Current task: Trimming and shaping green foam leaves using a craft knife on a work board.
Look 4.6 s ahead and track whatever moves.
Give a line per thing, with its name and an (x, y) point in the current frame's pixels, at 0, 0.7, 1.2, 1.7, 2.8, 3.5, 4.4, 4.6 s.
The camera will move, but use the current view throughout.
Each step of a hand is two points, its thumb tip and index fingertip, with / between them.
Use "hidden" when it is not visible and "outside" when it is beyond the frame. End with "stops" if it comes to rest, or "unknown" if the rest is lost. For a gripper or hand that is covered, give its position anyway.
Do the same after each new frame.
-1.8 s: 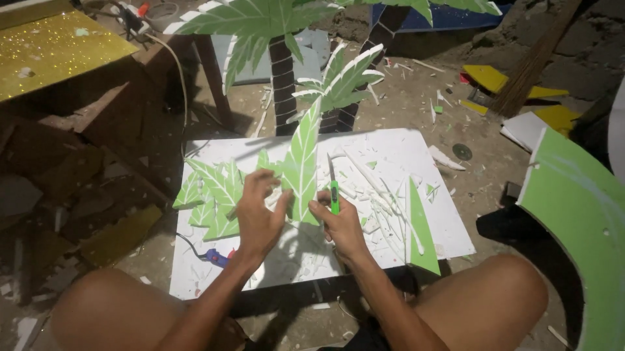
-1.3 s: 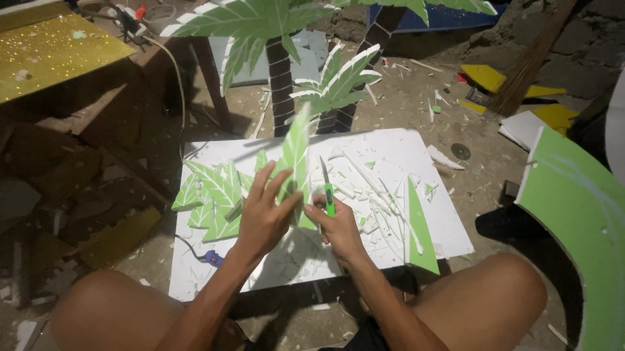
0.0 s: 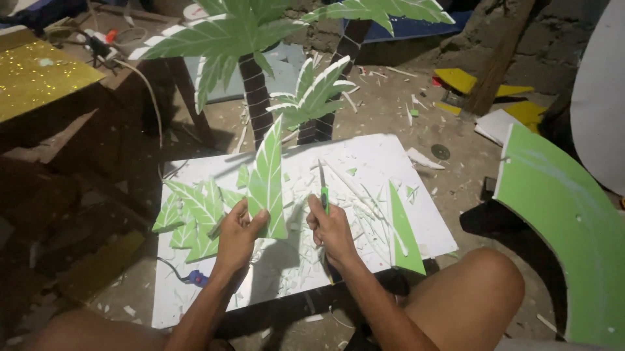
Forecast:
green-handled craft knife: (324, 193) (329, 191) (306, 193) (285, 194) (275, 205) (282, 206) (297, 206) (299, 204)
green foam leaf with white veins: (267, 185) (267, 187) (271, 193) (273, 197) (265, 191) (258, 184) (268, 193) (272, 192)
left hand: (267, 211)/(255, 199) (269, 209)/(245, 200) (262, 211)/(256, 203) (264, 214)/(258, 204) (256, 210)/(252, 201) (255, 202)/(247, 194) (235, 193)/(240, 194) (238, 190)/(227, 181)
right hand: (312, 196)/(309, 219) (313, 198)/(310, 206) (308, 203)/(307, 194) (290, 206)/(287, 189) (284, 220)/(278, 204) (293, 220)/(287, 205) (278, 217)/(298, 201) (282, 217)/(301, 201)

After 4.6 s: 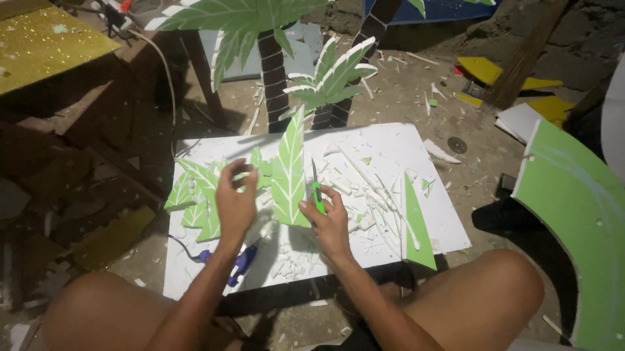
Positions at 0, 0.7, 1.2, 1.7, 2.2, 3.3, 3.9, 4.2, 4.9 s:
green-handled craft knife: (316, 189) (322, 189) (332, 181) (318, 188) (318, 189) (307, 202) (325, 178) (290, 195) (285, 194)
green foam leaf with white veins: (289, 175) (291, 172) (309, 162) (284, 162) (286, 168) (275, 197) (280, 208) (274, 191) (271, 186)
left hand: (256, 171)/(244, 161) (274, 177)/(275, 178) (269, 180)/(271, 175) (306, 187)/(265, 167) (295, 190)/(267, 168) (263, 177)/(264, 177) (258, 181)/(256, 179) (268, 180)/(263, 174) (267, 188)/(261, 177)
right hand: (299, 202)/(318, 187) (301, 201)/(321, 185) (316, 190)/(331, 182) (297, 202)/(317, 184) (298, 203)/(317, 186) (294, 221)/(304, 194) (327, 194)/(326, 177) (295, 206)/(292, 186) (289, 214)/(290, 189)

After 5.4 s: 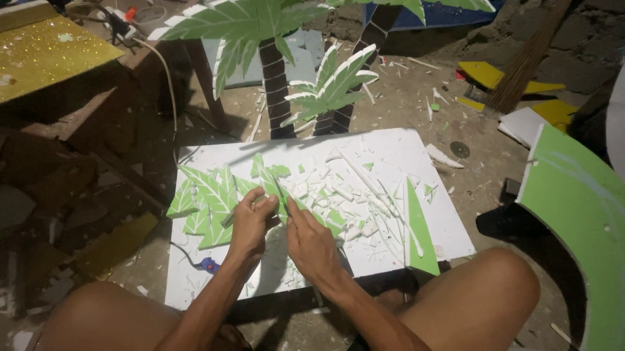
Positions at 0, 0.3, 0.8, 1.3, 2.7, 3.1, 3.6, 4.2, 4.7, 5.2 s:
green-handled craft knife: (285, 200) (282, 201) (296, 206) (294, 206) (347, 187) (336, 190) (370, 172) (307, 198) (314, 189) (300, 191)
green foam leaf with white veins: (273, 193) (273, 196) (275, 198) (279, 202) (325, 172) (316, 176) (290, 178) (272, 190) stops
left hand: (272, 198)/(270, 191) (271, 198)/(269, 190) (262, 193)/(258, 184) (266, 196)/(266, 188) (313, 231)/(309, 221) (308, 213)/(301, 201) (268, 196)/(266, 180) (281, 195)/(268, 190) (277, 194)/(271, 190) (280, 199)/(275, 194)
right hand: (292, 219)/(288, 196) (292, 225)/(285, 200) (302, 232)/(302, 205) (301, 221)/(295, 201) (334, 194)/(346, 185) (323, 199)/(334, 191) (360, 181)/(368, 175) (300, 211)/(303, 201) (315, 202)/(313, 188) (307, 206)/(303, 186)

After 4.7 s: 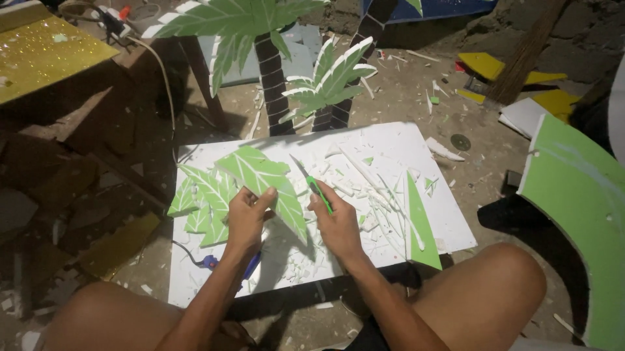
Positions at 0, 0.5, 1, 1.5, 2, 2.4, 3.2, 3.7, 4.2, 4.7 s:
green-handled craft knife: (312, 184) (298, 187) (294, 189) (292, 188) (294, 189) (295, 189) (407, 111) (356, 175) (314, 194) (377, 164)
green foam leaf with white veins: (268, 185) (271, 185) (270, 185) (272, 184) (272, 181) (273, 182) (285, 189) (278, 190) (245, 179) (304, 154)
left hand: (275, 191)/(269, 187) (279, 195)/(274, 191) (276, 198)/(272, 191) (280, 201)/(274, 194) (277, 195)/(270, 191) (277, 196)/(271, 195) (287, 195)/(279, 189) (283, 196)/(279, 194) (243, 178)/(237, 188) (224, 166)/(214, 163)
right hand: (314, 198)/(312, 184) (305, 202)/(301, 182) (303, 209)/(296, 186) (301, 211)/(294, 186) (303, 214)/(295, 186) (303, 213)/(297, 186) (417, 131)/(409, 108) (345, 187)/(353, 177) (298, 214)/(306, 205) (363, 174)/(365, 172)

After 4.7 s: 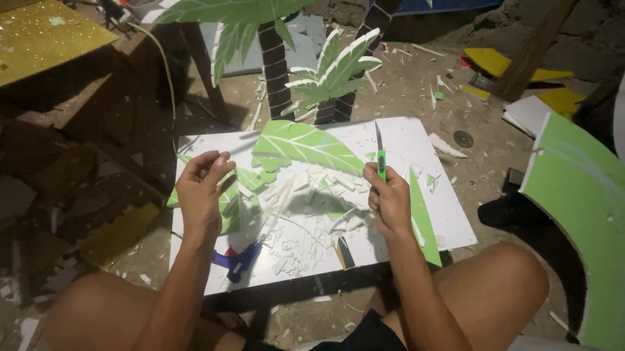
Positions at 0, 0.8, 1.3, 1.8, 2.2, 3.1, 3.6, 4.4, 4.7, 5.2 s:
green-handled craft knife: (381, 159) (423, 149) (461, 176) (437, 197) (390, 173) (395, 171) (338, 182) (314, 187) (319, 156) (311, 147)
green foam leaf with white veins: (308, 147) (282, 159) (352, 181) stops
plain green foam triangle: (423, 222) (423, 222) (423, 222) (425, 215) (371, 188) (319, 189) (268, 183) (262, 152) (264, 163) (289, 166)
left hand: (226, 158)/(216, 154) (261, 187)/(255, 171) (278, 187)/(261, 171) (263, 180)/(252, 168) (327, 218)/(320, 199) (276, 198)/(290, 180) (249, 172)/(247, 158) (277, 170)/(268, 161) (272, 174)/(266, 165) (287, 182)/(288, 185)
right hand: (366, 169)/(368, 167) (414, 157)/(411, 154) (449, 181)/(454, 186) (415, 207)/(437, 209) (374, 173)/(373, 186) (407, 146)/(387, 149) (319, 200)/(325, 186) (302, 192)/(305, 197) (318, 174)/(316, 158) (315, 163)/(319, 144)

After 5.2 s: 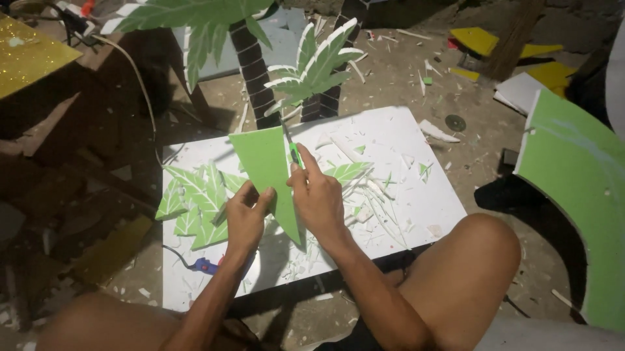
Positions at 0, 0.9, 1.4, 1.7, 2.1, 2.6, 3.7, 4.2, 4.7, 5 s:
green-handled craft knife: (293, 150) (288, 154) (283, 168) (284, 194) (283, 214) (277, 229) (346, 170) (357, 166) (322, 154) (315, 154)
plain green foam triangle: (268, 174) (267, 173) (262, 174) (260, 172) (253, 166) (223, 151) (273, 187) (271, 187) (285, 187) (283, 186)
long white foam offcut strip: hidden hidden hidden hidden hidden hidden (337, 191) (389, 193) stops
left hand: (273, 187)/(274, 191) (273, 192)/(270, 181) (266, 190)/(263, 180) (265, 185)/(263, 176) (256, 180)/(252, 172) (225, 166)/(226, 158) (267, 182)/(257, 182) (268, 189)/(256, 187) (284, 198)/(281, 189) (282, 198)/(279, 190)
right hand: (298, 166)/(302, 146) (293, 165)/(297, 148) (287, 185)/(291, 166) (288, 210)/(289, 191) (288, 233)/(287, 212) (285, 248)/(283, 221) (336, 179)/(336, 182) (345, 173)/(356, 162) (324, 170)/(328, 150) (319, 171)/(321, 152)

